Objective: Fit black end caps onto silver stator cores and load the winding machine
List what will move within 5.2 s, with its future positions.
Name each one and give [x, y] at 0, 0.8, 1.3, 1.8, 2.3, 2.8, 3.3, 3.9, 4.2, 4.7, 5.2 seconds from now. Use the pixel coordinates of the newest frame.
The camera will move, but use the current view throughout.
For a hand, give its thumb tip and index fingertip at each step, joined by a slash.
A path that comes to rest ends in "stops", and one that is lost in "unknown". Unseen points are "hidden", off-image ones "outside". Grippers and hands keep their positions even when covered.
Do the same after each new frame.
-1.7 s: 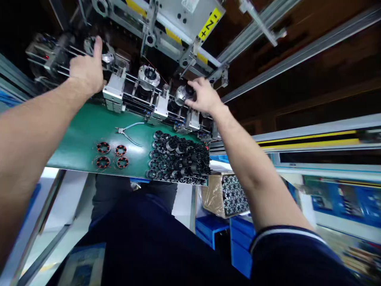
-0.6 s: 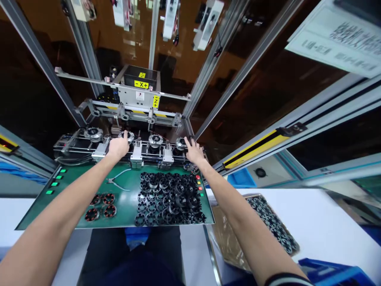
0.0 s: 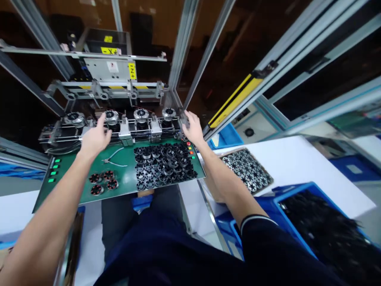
blue-handled cutting pliers: [111, 160] [111, 160] [111, 160] [111, 160] [111, 165] [98, 205] [112, 206] [121, 204] [127, 202] [127, 223] [122, 225]
copper-wound stator: [97, 190] [96, 194] [85, 198] [92, 217] [77, 245] [75, 238] [113, 221] [116, 218] [117, 215] [110, 213] [112, 217]
left hand: [111, 131]/[102, 116] [103, 191]/[99, 191] [90, 199]/[82, 205] [95, 217]/[96, 220] [86, 240]/[90, 241] [95, 238]/[83, 242] [127, 226]/[119, 227] [109, 225]/[128, 212] [118, 218]/[123, 211] [116, 218]/[120, 211] [116, 222]/[122, 216]
right hand: [185, 127]/[185, 113] [190, 162]/[194, 157] [192, 160]/[196, 154] [126, 173]/[126, 170] [116, 171]/[116, 162] [102, 203]/[101, 202] [111, 225]/[123, 219] [127, 227]/[136, 225] [132, 219]/[139, 217] [136, 237]/[125, 230] [133, 237]/[122, 234]

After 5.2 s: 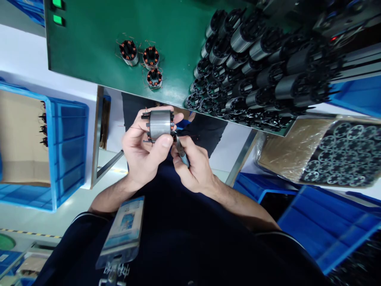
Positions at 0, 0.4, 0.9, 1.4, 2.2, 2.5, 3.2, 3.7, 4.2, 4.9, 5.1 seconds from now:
blue-handled cutting pliers: [181, 149] [177, 134] [168, 134] [161, 141] [190, 141] [227, 131] [218, 120] [213, 117] [187, 143] [183, 144] [184, 143]
copper-wound stator: [161, 126] [140, 121] [25, 170] hidden hidden hidden hidden hidden hidden hidden hidden
copper-wound stator: [129, 52] [129, 52] [129, 52] [129, 52] [126, 84] [148, 124] [167, 128] [159, 120] [156, 114] [163, 120] [166, 120]
left hand: [167, 138]/[167, 128] [140, 119]/[144, 124] [36, 165]/[31, 170] [27, 152]/[35, 154] [147, 91]/[132, 91] [175, 137]/[156, 135] [183, 151]/[175, 136] [160, 132]/[167, 131] [161, 123]/[162, 119] [171, 132]/[169, 123] [175, 132]/[166, 130]
right hand: [175, 159]/[164, 152] [173, 144]/[168, 137] [166, 144]/[164, 138] [159, 147]/[157, 142] [178, 142]/[172, 135] [169, 137]/[166, 126] [175, 136]/[179, 137] [182, 144]/[187, 147] [179, 147]/[174, 144] [177, 149]/[173, 149] [178, 149]/[172, 151]

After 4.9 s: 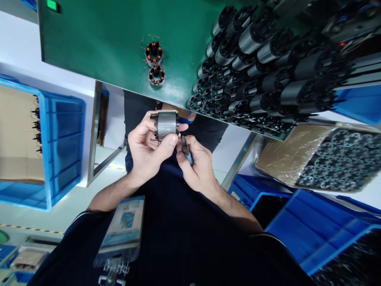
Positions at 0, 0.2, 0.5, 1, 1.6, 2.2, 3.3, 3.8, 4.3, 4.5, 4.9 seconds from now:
blue-handled cutting pliers: [186, 149] [186, 148] [184, 145] [174, 127] [168, 132] [172, 138] [223, 130] [226, 120] [179, 148] [179, 147] [170, 140]
copper-wound stator: [166, 125] [170, 125] [168, 124] [21, 147] [42, 176] hidden hidden hidden hidden hidden hidden
copper-wound stator: [157, 76] [157, 76] [157, 76] [157, 76] [157, 76] [152, 78] [156, 119] [154, 119] [159, 125] [159, 126] [149, 122]
left hand: [175, 138]/[172, 126] [179, 138]/[168, 133] [176, 133]/[167, 132] [19, 149]/[34, 149] [36, 164]/[47, 170] [164, 89]/[157, 84] [176, 142]/[153, 134] [159, 128]/[165, 123] [172, 139]/[173, 129] [170, 143]/[170, 132] [157, 126]/[156, 126]
right hand: [178, 152]/[174, 153] [180, 153]/[174, 155] [177, 153]/[170, 154] [172, 136]/[168, 128] [166, 139]/[165, 134] [170, 147]/[165, 139] [187, 153]/[193, 154] [200, 140]/[192, 140] [169, 154]/[164, 149] [169, 155]/[164, 153] [163, 144]/[159, 143]

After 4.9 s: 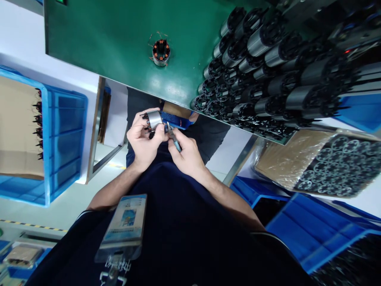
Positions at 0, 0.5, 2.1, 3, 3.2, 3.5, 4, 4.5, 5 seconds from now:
blue-handled cutting pliers: [174, 139] [171, 133] [245, 146] [258, 140] [251, 134] [206, 145] [195, 151] [192, 151] [182, 134]
copper-wound stator: [154, 121] [5, 166] hidden hidden hidden hidden hidden hidden hidden
copper-wound stator: [161, 52] [161, 52] [175, 125] [173, 126] [176, 129] [169, 118] [178, 130] [177, 129] [100, 133]
left hand: [164, 124]/[161, 124] [59, 153]/[59, 154] [201, 148]/[175, 140] [194, 149]/[176, 142] [179, 140]/[183, 141] [173, 124]/[179, 116] [189, 144]/[192, 134] [183, 137]/[188, 132] [100, 136]/[107, 130]
right hand: [167, 143]/[163, 142] [169, 140]/[167, 137] [190, 142]/[188, 127] [226, 165]/[215, 159] [215, 152]/[216, 153] [190, 148]/[186, 145] [182, 155]/[174, 152] [180, 152]/[172, 144] [177, 140]/[174, 134]

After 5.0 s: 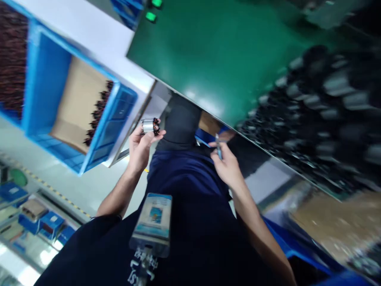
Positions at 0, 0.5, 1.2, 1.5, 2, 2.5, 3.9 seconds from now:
blue-handled cutting pliers: [218, 149] [201, 145] [191, 113] [181, 91] [163, 53] stops
copper-wound stator: [150, 126] [78, 152] [81, 155] hidden hidden hidden hidden
left hand: [152, 130]/[154, 125] [80, 148]/[80, 150] [79, 150]/[82, 150] [101, 144]/[101, 142] [175, 146]/[176, 139] [260, 146]/[249, 134] outside
right hand: [211, 153]/[207, 147] [191, 150]/[191, 146] [172, 125]/[187, 87] [153, 77]/[166, 51] [245, 152]/[262, 137] outside outside

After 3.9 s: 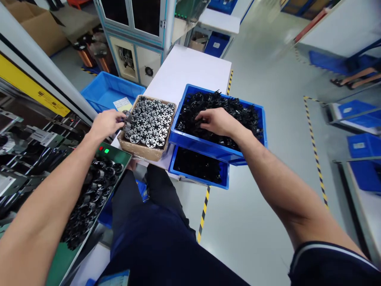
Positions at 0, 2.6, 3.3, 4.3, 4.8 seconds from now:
silver stator core: [127, 119] [112, 225] [98, 209] [111, 205] [103, 210]
silver stator core: [126, 127] [112, 248] [107, 222] [116, 222] [129, 225]
black plastic end cap: hidden [116, 227] [105, 207] [118, 202] hidden
black plastic end cap: hidden [125, 247] [129, 219] [123, 220] hidden
left hand: [124, 125]/[126, 120] [105, 226]/[127, 208] [89, 206]/[112, 197] [93, 200]/[122, 192] [126, 188]/[135, 181]
right hand: [201, 125]/[195, 122] [117, 245]/[105, 224] [125, 220]/[126, 212] [128, 231]/[121, 217] [124, 237]/[127, 215]

